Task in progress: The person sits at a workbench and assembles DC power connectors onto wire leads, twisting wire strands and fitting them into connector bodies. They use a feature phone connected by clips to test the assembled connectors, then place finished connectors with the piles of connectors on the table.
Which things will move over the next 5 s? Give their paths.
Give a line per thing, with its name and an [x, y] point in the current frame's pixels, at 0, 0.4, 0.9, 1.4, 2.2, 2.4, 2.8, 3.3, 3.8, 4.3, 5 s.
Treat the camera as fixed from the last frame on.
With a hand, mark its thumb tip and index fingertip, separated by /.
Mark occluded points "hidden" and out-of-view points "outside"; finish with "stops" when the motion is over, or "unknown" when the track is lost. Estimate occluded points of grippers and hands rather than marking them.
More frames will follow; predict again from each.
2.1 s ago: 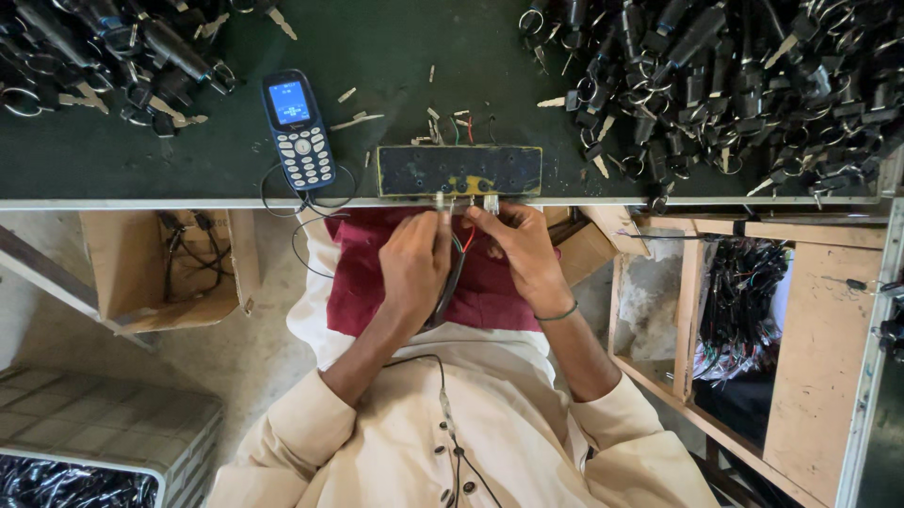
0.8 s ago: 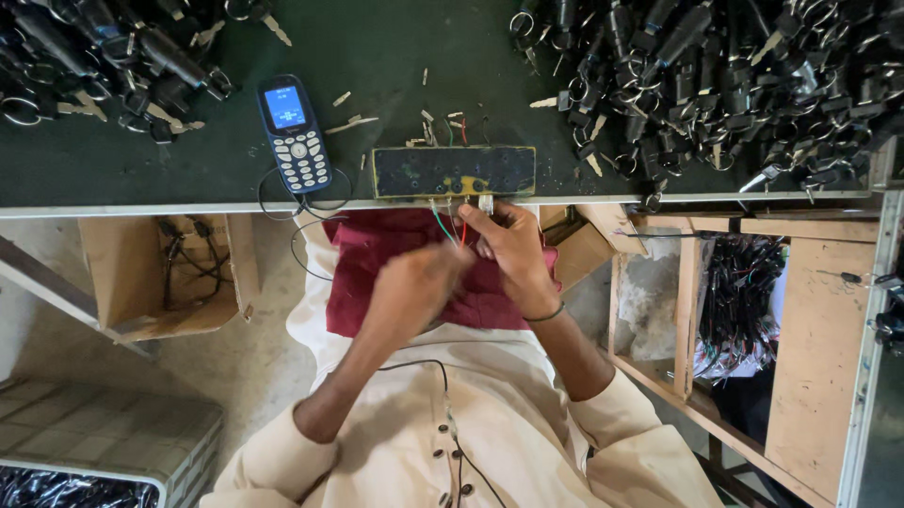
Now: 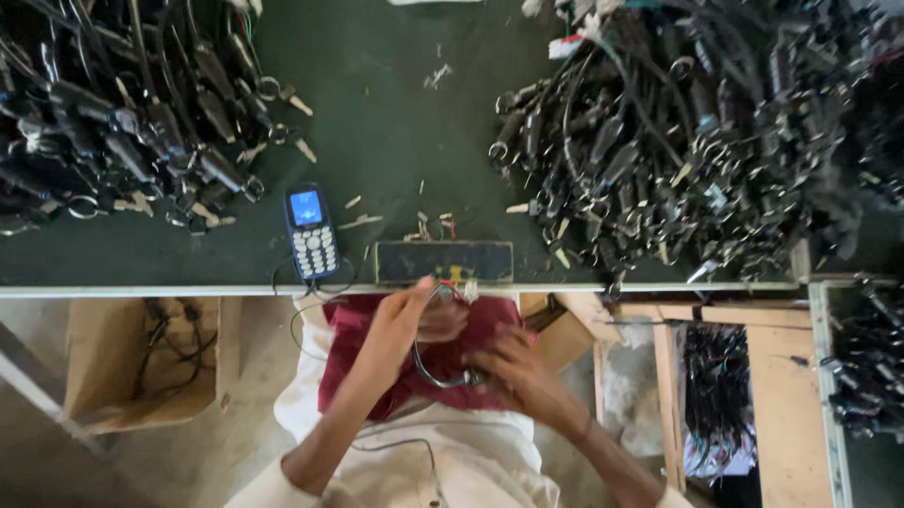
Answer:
black ignition switch with wire lead: [459, 380] [480, 374] [478, 364] [450, 349] [424, 346] [452, 409] [225, 162] [319, 143] [319, 143] hidden hidden
black-headed keys on a ring: hidden [519, 374] [540, 336] [564, 292] [495, 347] [503, 367] [272, 172] [295, 159] [295, 159] hidden hidden
maroon cloth: [427, 353] [427, 353] [427, 353] [427, 353] [427, 353] [427, 353] [427, 353] [417, 346] [409, 367] stops
left hand: [427, 284]/[442, 294] [449, 382]/[477, 343] [479, 379]/[473, 350] [465, 369]/[458, 332] [438, 372]/[424, 325] [458, 404]/[459, 373] [227, 210]/[240, 186] [355, 399]/[375, 369] [324, 296]/[334, 272] [291, 88]/[273, 48] [383, 274]/[398, 244]
right hand: [480, 388]/[469, 360] [503, 388]/[495, 357] [566, 367]/[564, 342] [531, 308]/[520, 289] [467, 332]/[464, 302] [523, 407]/[502, 331] [559, 334]/[555, 306] [482, 382]/[475, 373] [505, 359]/[499, 342] [508, 353]/[500, 337] [598, 151]/[594, 143]

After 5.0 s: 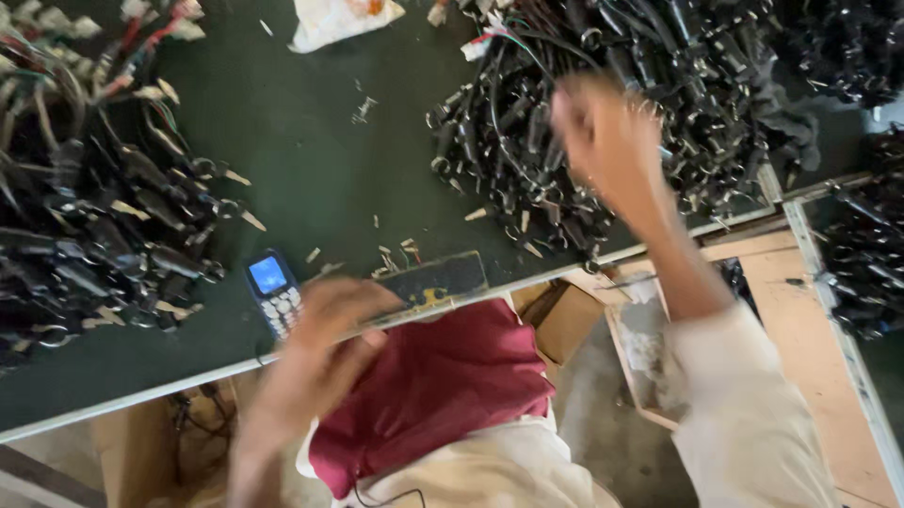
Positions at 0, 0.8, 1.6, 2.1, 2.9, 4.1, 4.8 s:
black ignition switch with wire lead: [572, 124] [451, 368] [459, 388] [458, 382] [467, 381] [455, 383] [458, 377]
left hand: [376, 330]/[382, 298] [448, 313]/[471, 306] [458, 349]/[472, 361] [463, 373]/[472, 372] [478, 368]/[486, 377] [490, 382]/[497, 392] [489, 378]/[497, 392]
right hand: [552, 145]/[545, 137] [454, 362]/[436, 355] [510, 375]/[500, 359] [511, 345]/[497, 344] [489, 354]/[474, 350] [493, 361]/[503, 366] [491, 367]/[491, 364]

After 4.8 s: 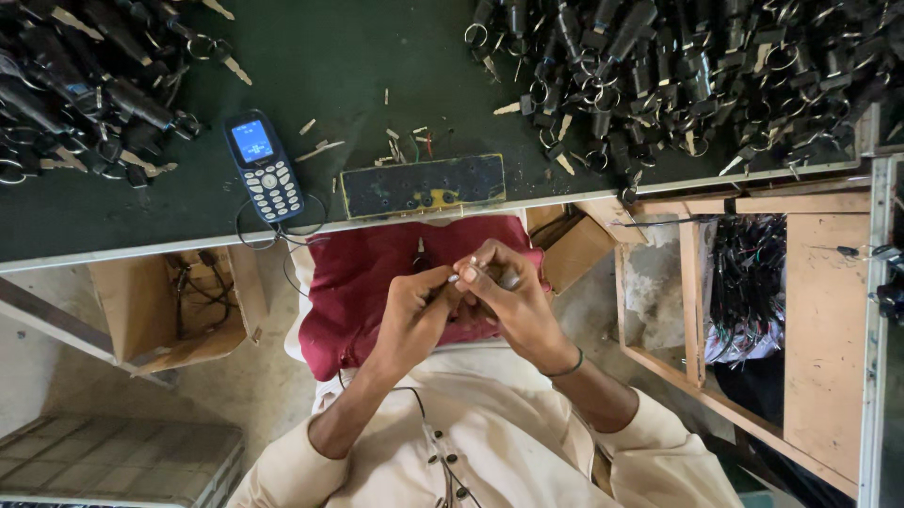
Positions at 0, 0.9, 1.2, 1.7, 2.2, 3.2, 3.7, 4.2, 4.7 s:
left hand: [464, 281]/[470, 297] [449, 290]/[457, 290] [439, 243]/[448, 261] [436, 226]/[441, 243] [423, 220]/[424, 231] [425, 219]/[425, 226] [423, 239]/[414, 257] [425, 238]/[423, 257] [418, 229]/[418, 247]
right hand: [467, 271]/[468, 267] [464, 281]/[456, 262] [487, 241]/[474, 241] [485, 236]/[474, 246] [454, 221]/[459, 243] [456, 214]/[452, 235] [443, 219]/[437, 224] stops

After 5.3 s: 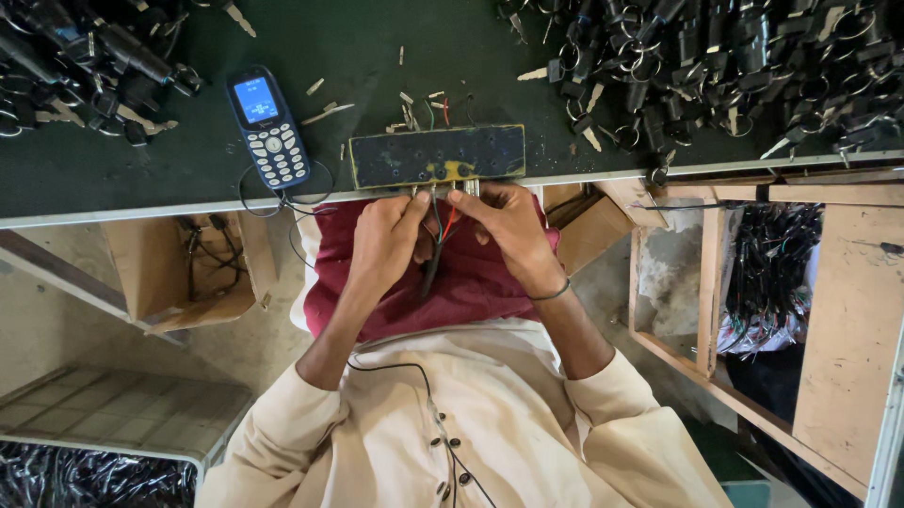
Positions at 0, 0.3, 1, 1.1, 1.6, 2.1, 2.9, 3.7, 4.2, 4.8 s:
black ignition switch with wire lead: [432, 265] [432, 255] [433, 229] [433, 232] [433, 229] [550, 260] [532, 258] [521, 261] [516, 259] [495, 250]
black-headed keys on a ring: hidden hidden hidden hidden hidden [601, 259] [575, 252] [612, 241] [632, 221] [559, 239]
left hand: [422, 194]/[426, 231] [432, 209]/[438, 244] [429, 180]/[449, 202] [428, 184]/[448, 204] [423, 187]/[445, 204] [433, 187]/[431, 209] [526, 280]/[524, 245] [525, 289]/[528, 239] [511, 282]/[520, 235] [501, 264]/[502, 229]
right hand: [456, 196]/[453, 205] [455, 190]/[453, 205] [463, 243]/[446, 237] [484, 248]/[461, 238] [474, 224]/[464, 204] [575, 273]/[573, 255] [592, 257]/[583, 244] [612, 250]/[586, 202] [603, 229]/[644, 163] [545, 235]/[553, 190]

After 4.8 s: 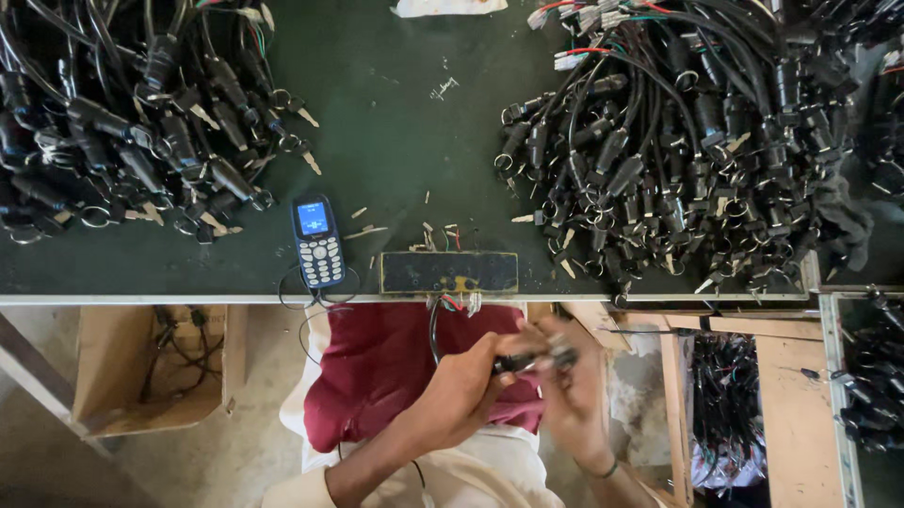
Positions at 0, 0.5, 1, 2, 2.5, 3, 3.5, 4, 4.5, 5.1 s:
black ignition switch with wire lead: [504, 364] [504, 357] [499, 361] [505, 420] [531, 432] [504, 468] [534, 397] [530, 410] [416, 429] [400, 465]
black-headed keys on a ring: [559, 357] [592, 339] [555, 340] [566, 398] [550, 422] [537, 441] [490, 418] [443, 394] [396, 370] [363, 417]
left hand: [508, 377]/[511, 347] [505, 372]/[508, 347] [500, 377]/[501, 348] [501, 454]/[516, 410] outside [468, 351]/[490, 358] [513, 408]/[506, 372] [522, 456]/[535, 428] outside outside/[416, 501]
right hand: [548, 353]/[554, 317] [572, 337]/[585, 306] [540, 338]/[541, 316] [555, 377]/[519, 328] [525, 424]/[497, 400] [504, 476]/[493, 460] [551, 391]/[539, 394] [541, 422]/[517, 413] outside outside/[482, 496]

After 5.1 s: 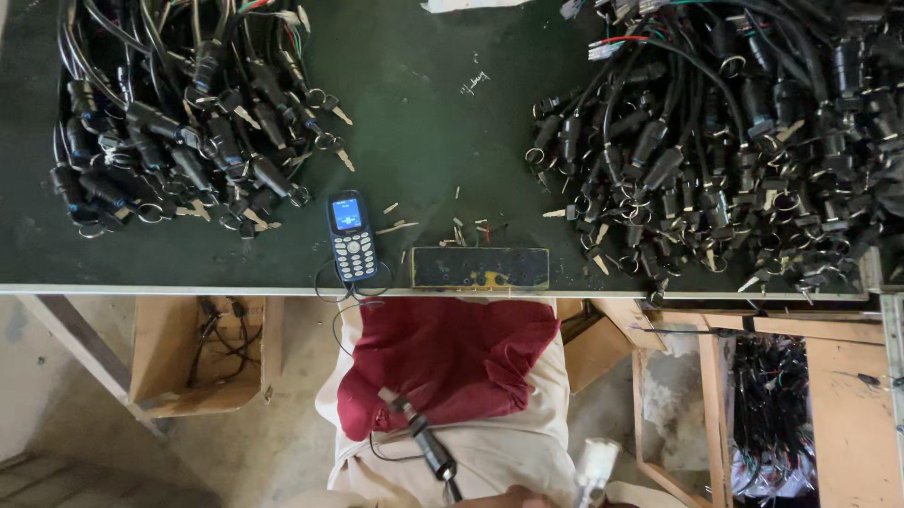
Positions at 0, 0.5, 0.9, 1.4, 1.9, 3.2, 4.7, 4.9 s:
black ignition switch with wire lead: [435, 454] [439, 424] [449, 386] [476, 424] [410, 390] [174, 392] hidden hidden
black-headed keys on a ring: [400, 406] [436, 392] [461, 347] [441, 393] [493, 418] hidden hidden hidden
small wire terminal sleeve: hidden hidden hidden hidden [462, 219] [466, 180] stops
left hand: [429, 499]/[448, 492] [477, 474]/[494, 467] [471, 474]/[484, 468] [475, 426]/[486, 428] [398, 400]/[413, 397] [178, 401]/[176, 396] [312, 335]/[321, 324] [346, 361]/[332, 345]
right hand: outside/[522, 486] [571, 444]/[542, 427] outside [573, 415]/[559, 426] [487, 230]/[498, 231] [478, 387]/[475, 383] [528, 380]/[542, 363] [570, 417]/[578, 402]

